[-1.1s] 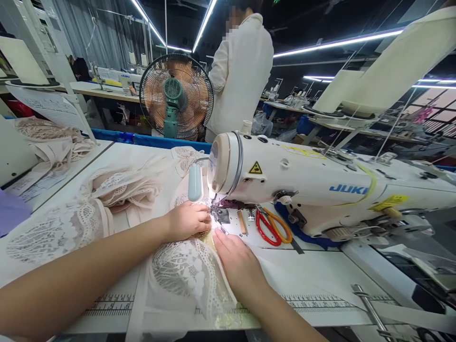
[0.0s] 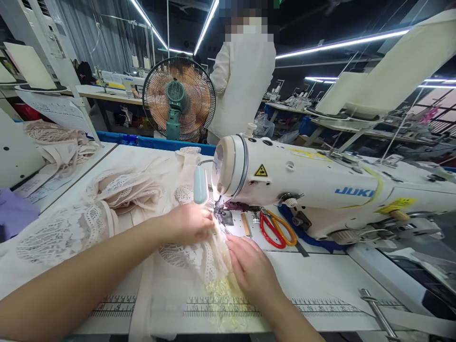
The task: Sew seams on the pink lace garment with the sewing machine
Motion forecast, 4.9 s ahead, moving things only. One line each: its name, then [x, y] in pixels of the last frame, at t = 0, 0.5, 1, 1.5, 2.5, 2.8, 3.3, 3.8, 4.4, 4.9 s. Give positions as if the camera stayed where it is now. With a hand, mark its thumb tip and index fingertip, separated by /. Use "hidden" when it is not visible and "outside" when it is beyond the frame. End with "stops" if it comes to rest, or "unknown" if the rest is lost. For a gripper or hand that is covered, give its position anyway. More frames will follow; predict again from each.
pink lace bra: [184, 245] [183, 237] [191, 244] [192, 245] [198, 232] [197, 222] [197, 212] [201, 206] [202, 203] [209, 200]
right hand: [234, 253]/[224, 243] [206, 275]/[198, 267] [223, 255]/[215, 242] [227, 248]/[217, 236] [238, 265]/[224, 262] [235, 263]/[221, 248] [230, 246]/[217, 226] [235, 256]/[220, 228] [252, 279]/[226, 258] [252, 284]/[233, 276]

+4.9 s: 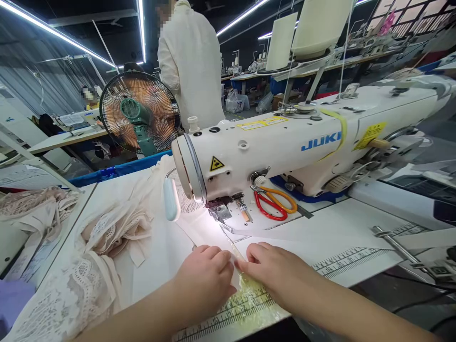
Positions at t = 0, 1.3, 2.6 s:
pink lace bra: [190, 211] [185, 207] [172, 180]
left hand: [233, 290]/[233, 273] [211, 239]/[216, 232] [150, 226]/[147, 226]
right hand: [265, 274]/[245, 273] [243, 255]/[219, 225] [236, 250]/[222, 235]

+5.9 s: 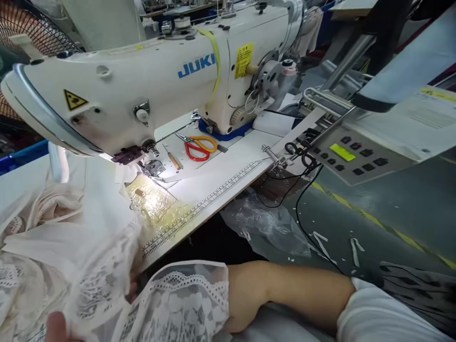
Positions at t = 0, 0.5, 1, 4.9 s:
pink lace bra: [132, 299] [150, 281] [163, 264] [176, 244]
right hand: [213, 332]/[212, 339] [168, 237]/[174, 230] [155, 233]/[174, 228] unknown

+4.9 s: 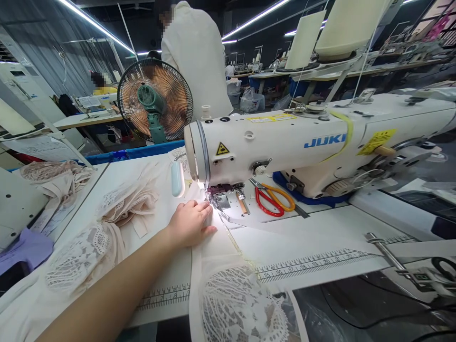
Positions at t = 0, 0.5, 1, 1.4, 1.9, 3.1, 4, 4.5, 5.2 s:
pink lace bra: [232, 299] [229, 290] [215, 277] [203, 266] [194, 253] [190, 258] [187, 261] [188, 247] [184, 234]
left hand: [214, 228]/[212, 209] [210, 222]/[211, 209] [223, 241]/[219, 242] [220, 233]/[217, 233] [215, 224]/[213, 219] [213, 237]/[209, 208] [211, 231]/[213, 235] [213, 221]/[215, 220] [202, 206]/[208, 204]

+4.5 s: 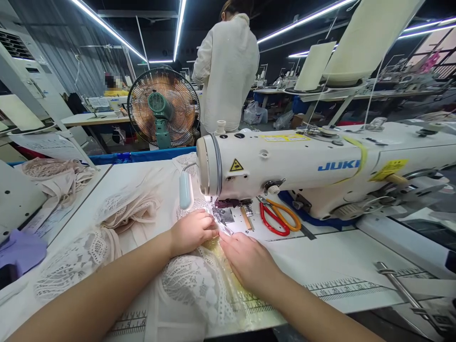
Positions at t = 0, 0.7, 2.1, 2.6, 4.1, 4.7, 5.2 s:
pink lace bra: [189, 261] [185, 246] [193, 250] [196, 249] [195, 223] [199, 213] [198, 215]
left hand: [217, 235]/[219, 233] [205, 218]/[212, 215] [191, 249]/[207, 230] [197, 241]/[210, 219] [190, 239]/[196, 201] [193, 210]/[191, 198] [206, 262]/[201, 234]
right hand: [233, 255]/[219, 245] [232, 252]/[220, 246] [228, 254]/[224, 263] [231, 247]/[223, 248] [234, 248]/[220, 235] [242, 260]/[218, 223] [238, 255]/[229, 250]

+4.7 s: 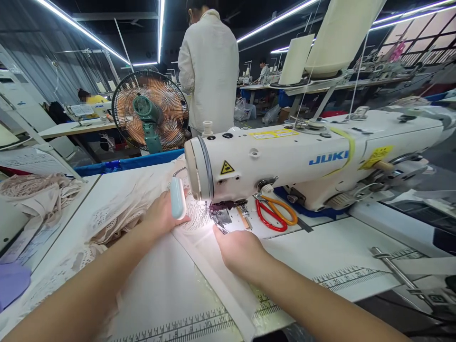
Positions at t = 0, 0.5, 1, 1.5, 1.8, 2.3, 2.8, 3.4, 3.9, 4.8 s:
pink lace bra: [195, 219] [194, 221] [195, 216] [195, 213] [195, 209] [192, 205] [192, 204] [189, 205] [190, 199] [185, 198]
left hand: [188, 217]/[185, 203] [206, 270]/[199, 240] [211, 269]/[199, 236] [210, 259]/[196, 228] [208, 251]/[195, 222] [202, 236]/[193, 211] [195, 222]/[195, 204] [212, 246]/[219, 238] [206, 233]/[211, 226] unknown
right hand: [242, 263]/[216, 226] [238, 259]/[229, 254] [246, 261]/[234, 261] [245, 261]/[234, 261] [249, 264]/[234, 263] [245, 263]/[231, 262] [237, 255]/[224, 243] [242, 263]/[219, 231] [236, 257]/[219, 232] [232, 253]/[219, 236]

